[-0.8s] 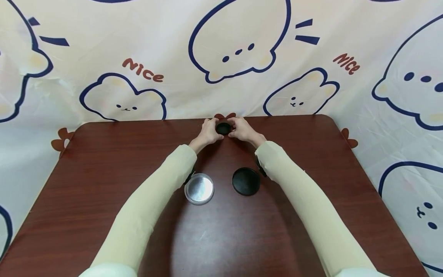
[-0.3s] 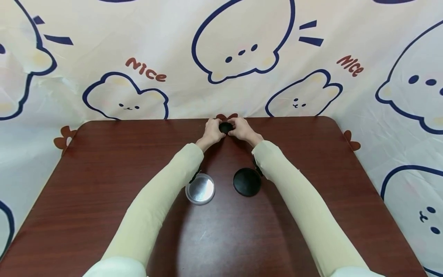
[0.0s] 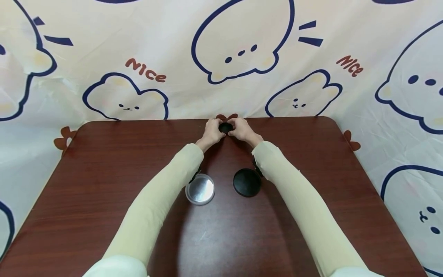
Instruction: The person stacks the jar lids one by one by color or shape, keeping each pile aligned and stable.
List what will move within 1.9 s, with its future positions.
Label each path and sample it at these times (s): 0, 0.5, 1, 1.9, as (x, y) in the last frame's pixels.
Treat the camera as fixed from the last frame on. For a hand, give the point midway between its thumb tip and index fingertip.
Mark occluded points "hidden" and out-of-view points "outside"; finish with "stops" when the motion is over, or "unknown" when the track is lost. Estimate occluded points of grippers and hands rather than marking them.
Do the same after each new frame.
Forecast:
small black jar lid: (226, 128) (227, 132) (230, 141) (245, 170)
left hand: (220, 128) (222, 131) (223, 141) (239, 169)
right hand: (223, 127) (226, 131) (228, 140) (245, 169)

